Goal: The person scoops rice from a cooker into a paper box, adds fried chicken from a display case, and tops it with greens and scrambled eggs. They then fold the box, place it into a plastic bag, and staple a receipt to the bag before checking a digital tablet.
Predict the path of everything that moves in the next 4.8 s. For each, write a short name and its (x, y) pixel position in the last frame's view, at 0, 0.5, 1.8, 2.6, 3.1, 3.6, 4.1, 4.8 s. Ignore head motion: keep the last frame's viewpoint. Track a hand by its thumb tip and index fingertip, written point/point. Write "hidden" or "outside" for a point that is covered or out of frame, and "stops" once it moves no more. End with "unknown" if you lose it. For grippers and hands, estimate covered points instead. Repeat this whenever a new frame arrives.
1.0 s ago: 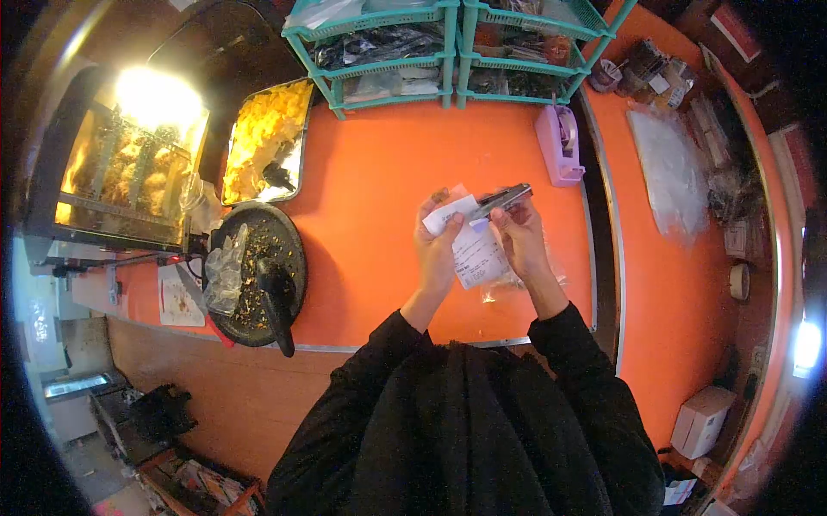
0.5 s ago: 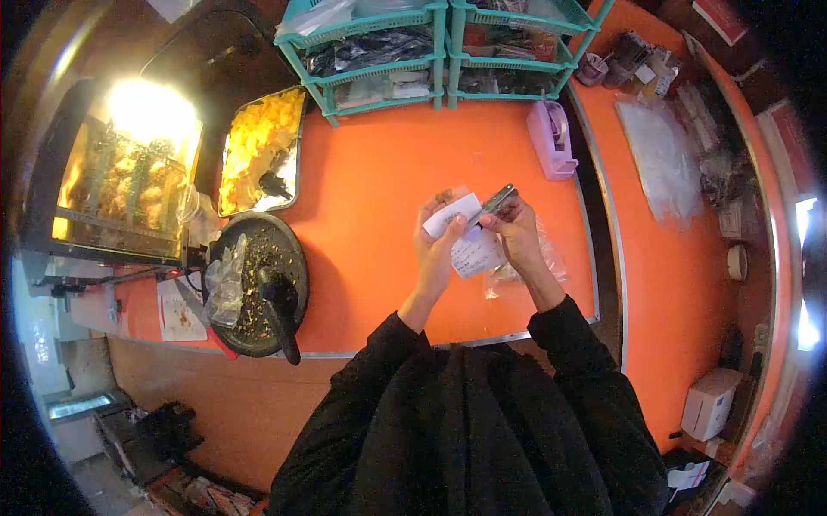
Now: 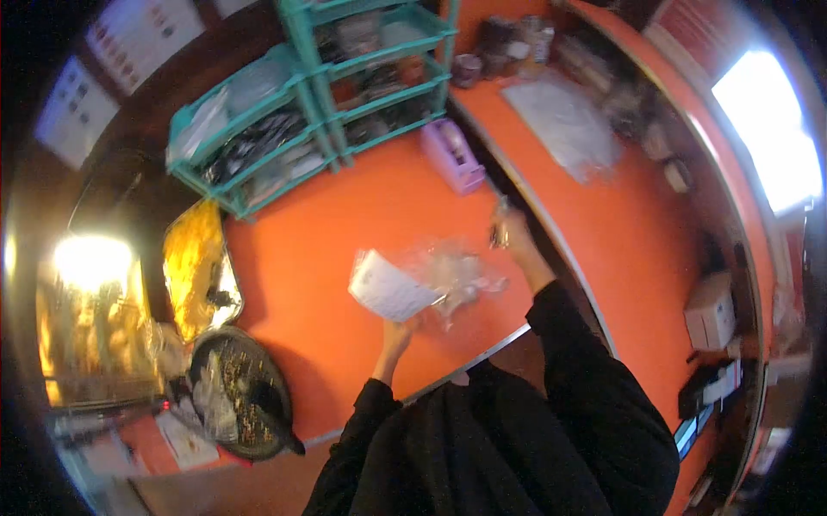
small metal stapler: (499, 224) (593, 284) (533, 166) (544, 144) stops
clear plastic bag with food box: (452, 277) (556, 291) (668, 297) stops
short white receipt: (389, 289) (512, 253) (663, 255) stops
long printed order receipt: hidden hidden hidden (708, 381) (712, 388) (703, 427) (662, 394) (692, 431)
left hand: (412, 313)/(398, 296) (550, 307)/(550, 290) (528, 164)/(529, 164) (673, 159)/(667, 137) (692, 394)/(705, 383) (700, 425)/(700, 417) (668, 392)/(664, 377) (688, 439)/(688, 425)
right hand: (488, 226)/(488, 221) (579, 279)/(574, 276) (620, 320)/(624, 310) (719, 379)/(713, 392) (717, 409)/(720, 398) (711, 424)/(716, 411) (715, 384)/(727, 374) (707, 420)/(702, 415)

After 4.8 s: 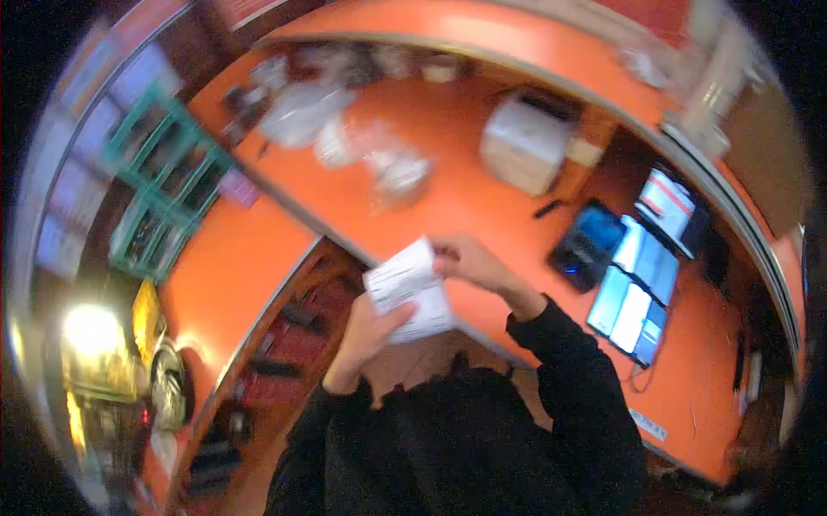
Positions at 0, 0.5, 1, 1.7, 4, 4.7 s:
long printed order receipt: (408, 292) (256, 421) (229, 463) (269, 499) (205, 422) (190, 418)
left hand: (410, 308)/(410, 287) (319, 500)/(300, 470) (335, 489)/(309, 470) (368, 496)/(337, 486) (258, 445)/(236, 430) (253, 438)/(234, 425)
right hand: (429, 261)/(420, 258) (167, 375)/(152, 349) (146, 430)/(121, 411) (172, 490)/(142, 475) (115, 373)/(117, 364) (134, 398)/(134, 396)

